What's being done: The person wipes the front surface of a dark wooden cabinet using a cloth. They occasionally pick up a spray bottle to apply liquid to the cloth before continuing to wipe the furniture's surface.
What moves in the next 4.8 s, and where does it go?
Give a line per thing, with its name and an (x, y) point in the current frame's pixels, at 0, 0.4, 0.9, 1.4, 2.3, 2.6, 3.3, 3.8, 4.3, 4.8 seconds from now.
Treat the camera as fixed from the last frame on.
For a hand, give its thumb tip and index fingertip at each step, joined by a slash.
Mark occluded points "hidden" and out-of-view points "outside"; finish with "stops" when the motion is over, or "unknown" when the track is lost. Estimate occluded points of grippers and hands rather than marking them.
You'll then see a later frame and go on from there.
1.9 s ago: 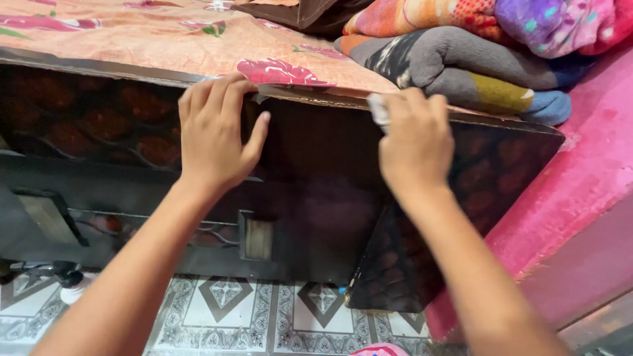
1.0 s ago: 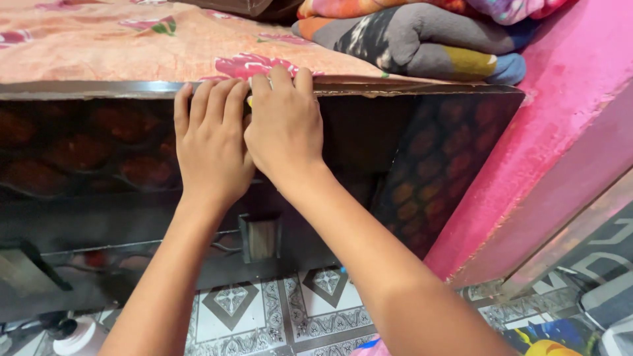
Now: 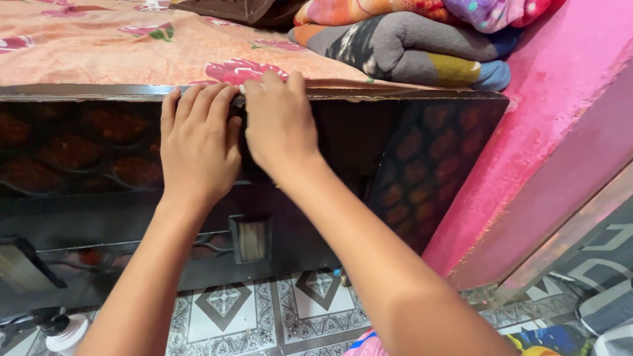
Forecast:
white cloth with yellow trim: (243, 90) (375, 96) (197, 86) (349, 98) (362, 137) (289, 117) (287, 121) (320, 140) (312, 173) (268, 151)
left hand: (235, 121)/(230, 88) (219, 122)/(231, 86) (181, 135)/(173, 88) (213, 137)/(193, 87) (230, 161)/(222, 113) (237, 188)/(224, 141) (239, 199)/(231, 152) (241, 206)/(230, 156) (245, 216)/(237, 164) (238, 222)/(236, 172)
right hand: (257, 107)/(250, 90) (385, 108)/(375, 90) (189, 104)/(189, 98) (362, 113)/(345, 89) (372, 146)/(362, 124) (299, 140)/(282, 116) (302, 141)/(284, 119) (336, 157)/(322, 138) (317, 183)/(310, 176) (275, 175)/(261, 159)

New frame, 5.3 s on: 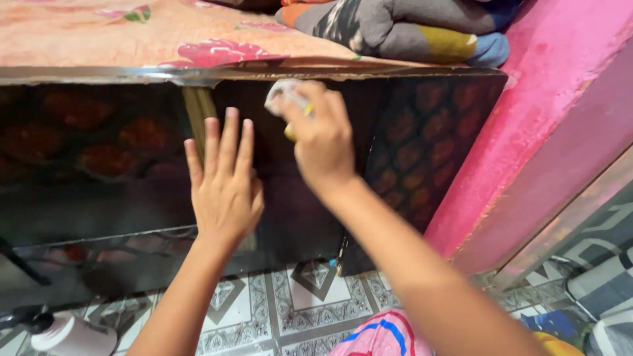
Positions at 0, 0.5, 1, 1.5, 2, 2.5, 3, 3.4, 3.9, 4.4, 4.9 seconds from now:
white cloth with yellow trim: (287, 98) (358, 88) (420, 80) (421, 109) (380, 139) (290, 157) (294, 144) (299, 131) (252, 117) (219, 97) (299, 82)
left hand: (251, 175)/(246, 123) (301, 144)/(310, 99) (311, 143)/(312, 103) (301, 151)/(311, 110) (262, 159)/(266, 114) (239, 169)/(242, 119) (326, 143)/(353, 91) (222, 105)/(230, 50) (214, 134)/(204, 84) (197, 143)/(195, 94) (192, 150)/(178, 102)
right hand: (298, 122)/(280, 105) (370, 104)/(360, 93) (429, 99)/(419, 84) (425, 120)/(418, 109) (389, 145)/(376, 137) (276, 177)/(270, 165) (256, 190)/(257, 173) (306, 152)/(295, 136) (265, 140)/(253, 118) (222, 129)/(216, 99) (306, 109)/(303, 71)

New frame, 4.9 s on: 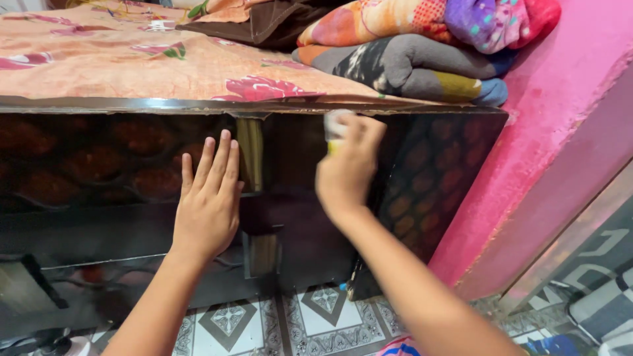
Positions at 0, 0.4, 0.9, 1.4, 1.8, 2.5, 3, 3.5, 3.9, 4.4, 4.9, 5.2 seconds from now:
white cloth with yellow trim: (336, 128) (274, 168) (302, 124) (375, 143) (319, 143) (374, 159) (399, 148) (403, 147) (401, 178) (387, 132) (342, 189) (326, 135)
left hand: (239, 184)/(234, 143) (240, 196)/(238, 148) (238, 201)/(234, 145) (270, 189)/(243, 145) (303, 200)/(305, 158) (349, 187)/(363, 152) (387, 168)/(396, 150) (385, 174)/(407, 150) (373, 202)/(386, 188) (367, 159)/(376, 138) (337, 204)/(339, 199) (309, 152)/(321, 134)
right hand: (340, 150)/(341, 120) (276, 183)/(267, 168) (313, 148)/(305, 122) (383, 154)/(369, 139) (325, 167)/(313, 148) (383, 175)/(370, 167) (407, 172)/(405, 165) (405, 165)/(408, 147) (392, 195)/(391, 186) (384, 146)/(376, 132) (360, 197)/(350, 189) (341, 141)/(330, 130)

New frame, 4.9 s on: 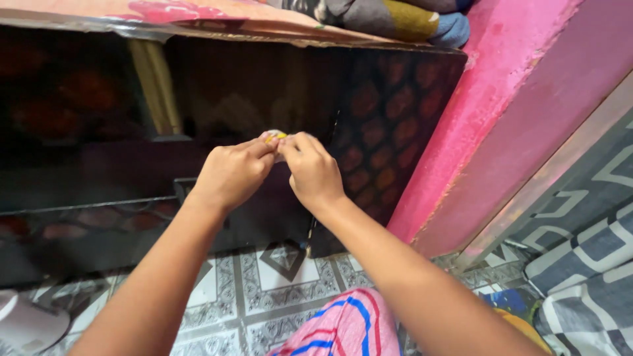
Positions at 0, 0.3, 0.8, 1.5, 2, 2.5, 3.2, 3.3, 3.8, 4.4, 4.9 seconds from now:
white cloth with yellow trim: (275, 139) (243, 72) (242, 79) (208, 79) (210, 144) (206, 93) (236, 71) (242, 96) (271, 66) (289, 146) (382, 81)
left hand: (271, 157)/(274, 152) (225, 92)/(237, 70) (234, 101)/(246, 90) (185, 108)/(195, 77) (197, 161)/(212, 145) (187, 127)/(200, 98) (211, 104)/(228, 73) (218, 129)/(234, 102) (246, 90)/(267, 60) (273, 154)/(278, 135) (252, 142)/(265, 94)
right hand: (295, 148)/(283, 139) (261, 79)/(245, 65) (258, 97)/(250, 92) (216, 94)/(199, 74) (226, 154)/(209, 144) (218, 109)/(203, 99) (252, 90)/(228, 68) (252, 111)/(238, 98) (288, 78)/(272, 59) (293, 160)/(290, 133) (385, 94)/(397, 75)

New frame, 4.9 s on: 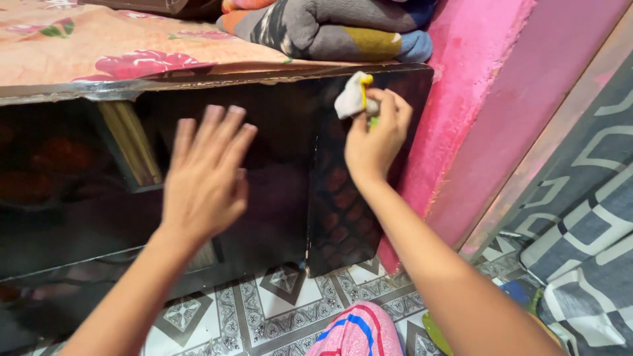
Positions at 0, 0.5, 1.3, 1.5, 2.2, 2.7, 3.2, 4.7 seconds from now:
white cloth with yellow trim: (356, 98) (201, 117) (184, 138) (178, 159) (229, 152) (292, 163) (339, 151) (234, 216)
left hand: (236, 174)/(244, 125) (176, 192)/(149, 133) (172, 205)/(147, 150) (157, 228)/(140, 169) (175, 230)/(173, 172) (199, 224)/(207, 172) (217, 213)/(231, 175) (239, 217)/(226, 187)
right hand: (362, 110)/(370, 91) (173, 136)/(171, 112) (195, 151)/(188, 144) (190, 173)/(171, 163) (242, 160)/(231, 152) (302, 168)/(290, 161) (340, 153)/(347, 139) (234, 190)/(235, 191)

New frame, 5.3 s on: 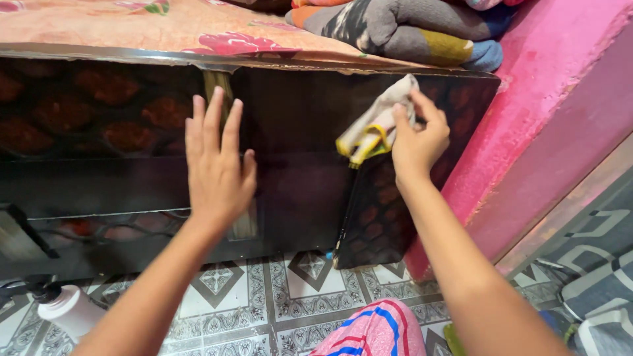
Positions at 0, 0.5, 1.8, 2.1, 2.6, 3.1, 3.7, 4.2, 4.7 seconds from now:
white cloth with yellow trim: (381, 121) (242, 110) (258, 111) (293, 146) (422, 120) (248, 113) (392, 123) (308, 120) (400, 79)
left hand: (249, 154)/(239, 103) (230, 159)/(211, 97) (233, 163)/(213, 113) (235, 167)/(219, 116) (244, 159)/(215, 113) (235, 158)/(220, 112) (231, 160)/(212, 110) (243, 161)/(219, 115) (243, 165)/(220, 120)
right hand: (394, 109)/(408, 90) (247, 137)/(231, 110) (251, 134)/(235, 117) (288, 167)/(280, 161) (418, 124)/(434, 106) (238, 136)/(241, 110) (401, 125)/(394, 114) (274, 138)/(282, 139) (399, 79)/(413, 73)

